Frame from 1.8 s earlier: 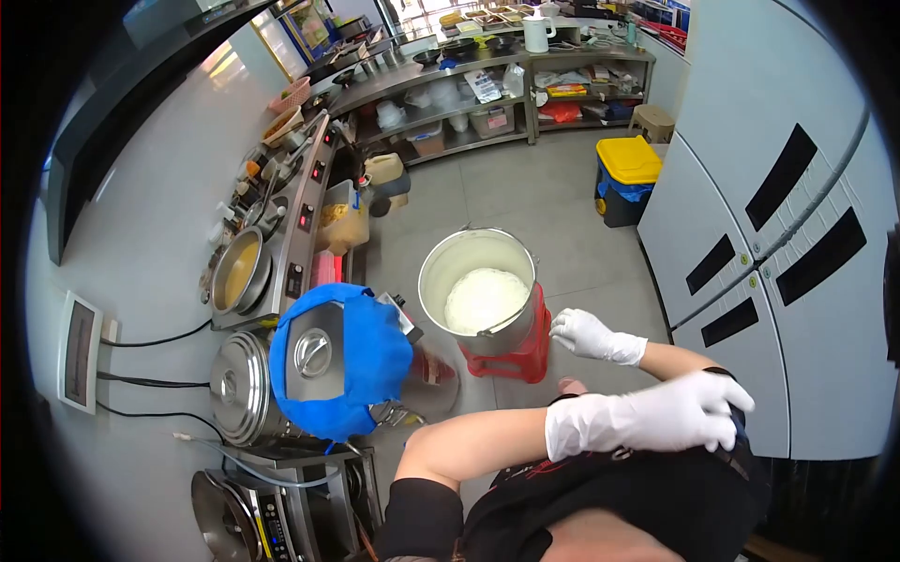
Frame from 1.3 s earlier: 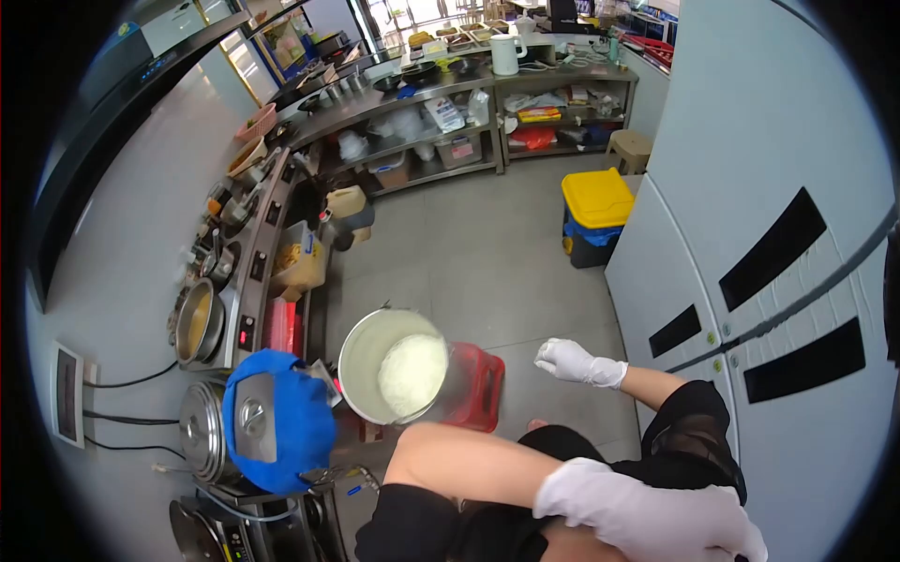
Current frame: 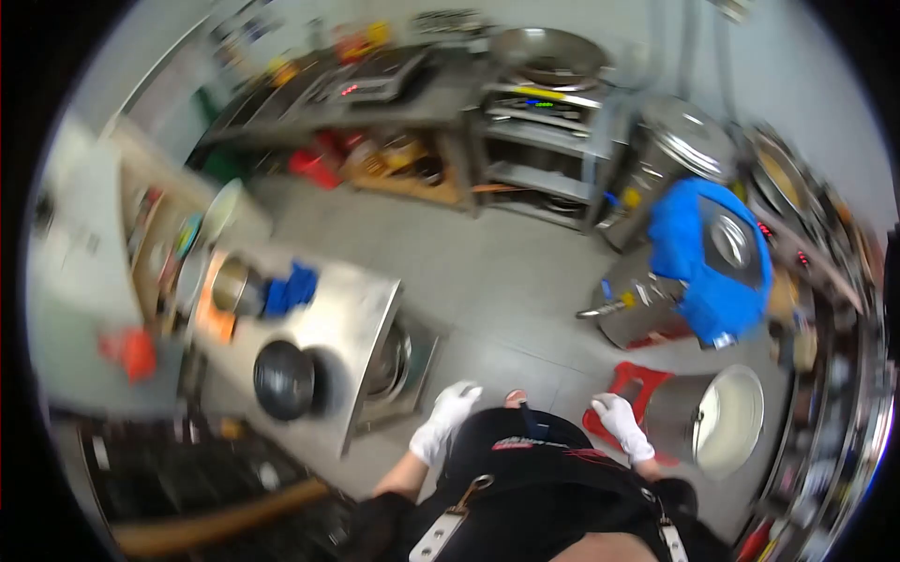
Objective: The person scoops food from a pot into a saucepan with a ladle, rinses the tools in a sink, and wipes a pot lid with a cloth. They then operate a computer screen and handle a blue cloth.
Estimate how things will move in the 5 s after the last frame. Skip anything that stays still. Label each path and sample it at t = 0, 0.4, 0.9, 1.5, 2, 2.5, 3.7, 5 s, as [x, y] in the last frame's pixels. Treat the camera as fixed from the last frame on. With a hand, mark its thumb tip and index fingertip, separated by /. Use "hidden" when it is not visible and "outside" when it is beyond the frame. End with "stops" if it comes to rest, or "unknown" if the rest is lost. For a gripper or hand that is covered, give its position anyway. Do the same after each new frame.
left hand: [478, 390]/[478, 387] [518, 358]/[519, 361] [609, 440]/[608, 436] [713, 507]/[712, 505] [784, 532]/[783, 531] [802, 552]/[802, 551] unknown
right hand: [595, 405]/[596, 402] [601, 445]/[604, 445] [634, 528]/[633, 527] outside/[691, 561] outside outside unknown

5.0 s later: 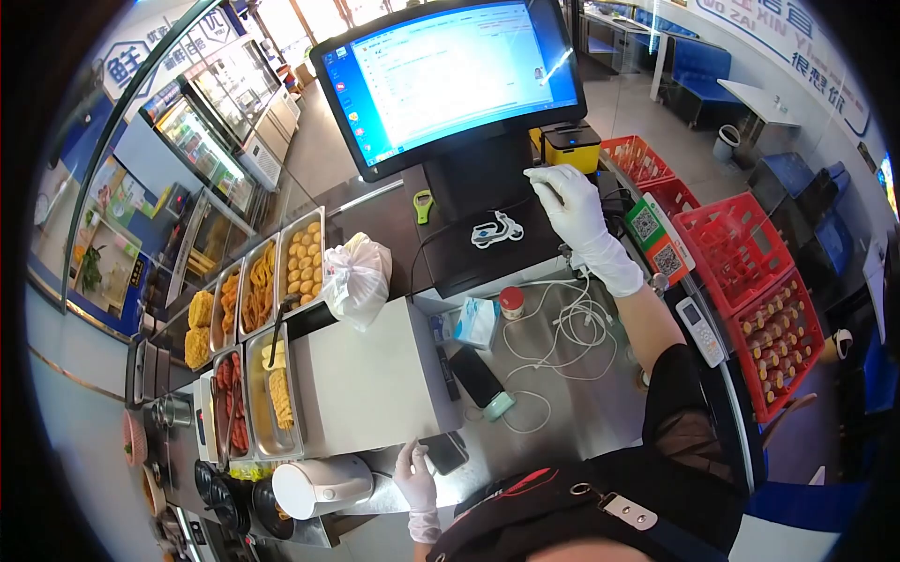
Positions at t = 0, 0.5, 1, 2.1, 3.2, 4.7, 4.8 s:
white plastic takeaway bag: [357, 280] [357, 280] [357, 280] [357, 280] [357, 280] [360, 247] [360, 247]
left hand: [416, 451]/[415, 442] [420, 452]/[418, 442] [419, 457]/[417, 446] [398, 462]/[398, 450] [403, 465]/[403, 454] [388, 489]/[386, 479] [390, 491]/[389, 481]
right hand: [538, 186]/[533, 173] [533, 188]/[529, 178] [406, 328]/[399, 329] [457, 99]/[455, 64] [451, 155]/[447, 122] [383, 244]/[377, 249] [384, 243]/[377, 250]

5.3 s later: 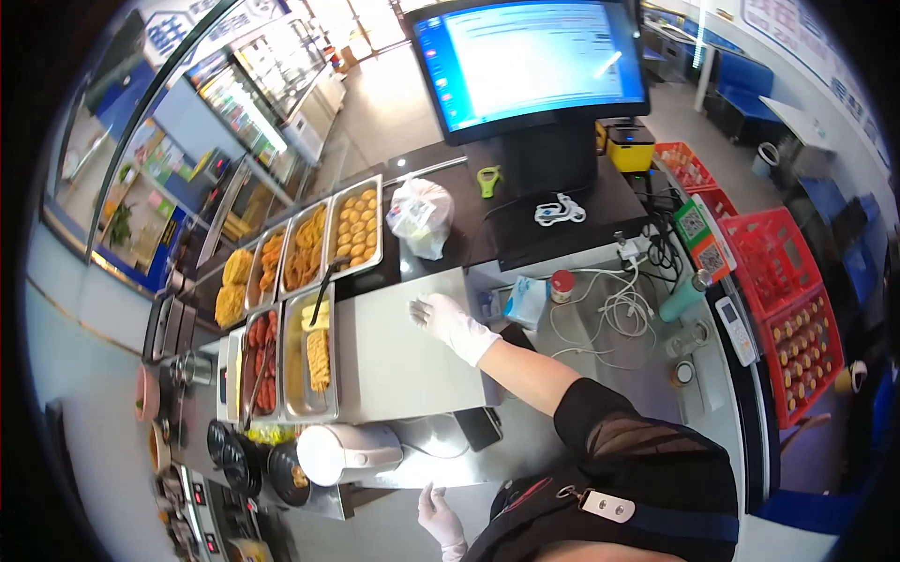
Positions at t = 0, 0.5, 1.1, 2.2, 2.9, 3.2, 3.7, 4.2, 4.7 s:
left hand: [434, 494]/[430, 484] [407, 525]/[405, 514] [406, 510]/[405, 498] [446, 472]/[442, 460] [450, 467]/[446, 457] [452, 465]/[448, 455] stops
right hand: [419, 293]/[413, 297] [395, 423]/[387, 428] [437, 407]/[428, 412] [553, 70]/[571, 40] [548, 8]/outside [562, 18]/[572, 3] [551, 59]/[562, 37] [551, 68]/[563, 46] [554, 48]/[568, 27]

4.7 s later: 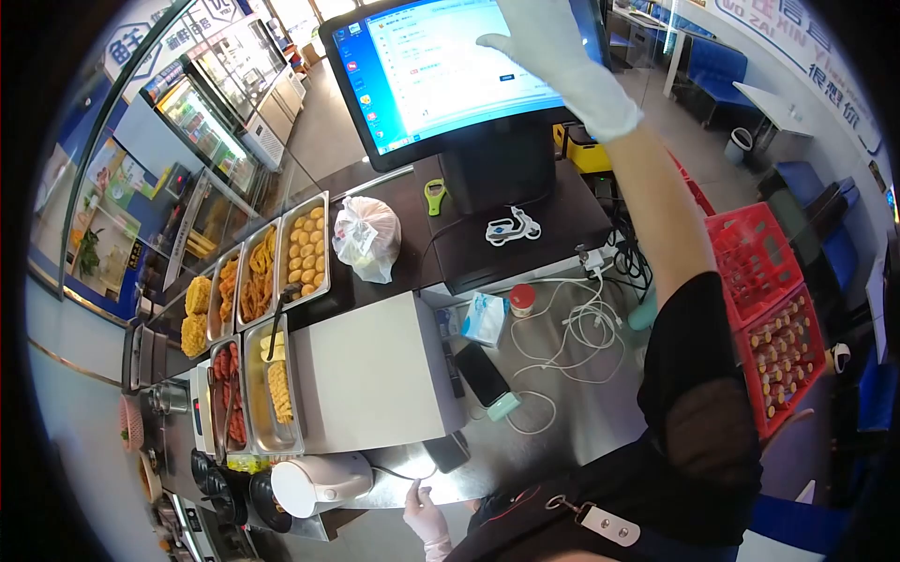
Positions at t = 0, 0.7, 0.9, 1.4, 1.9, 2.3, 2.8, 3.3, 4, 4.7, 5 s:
left hand: [421, 491]/[418, 481] [349, 547]/[345, 540] outside outside outside outside outside unknown
right hand: [499, 44]/[515, 18] [378, 543]/[373, 537] outside outside outside outside outside unknown

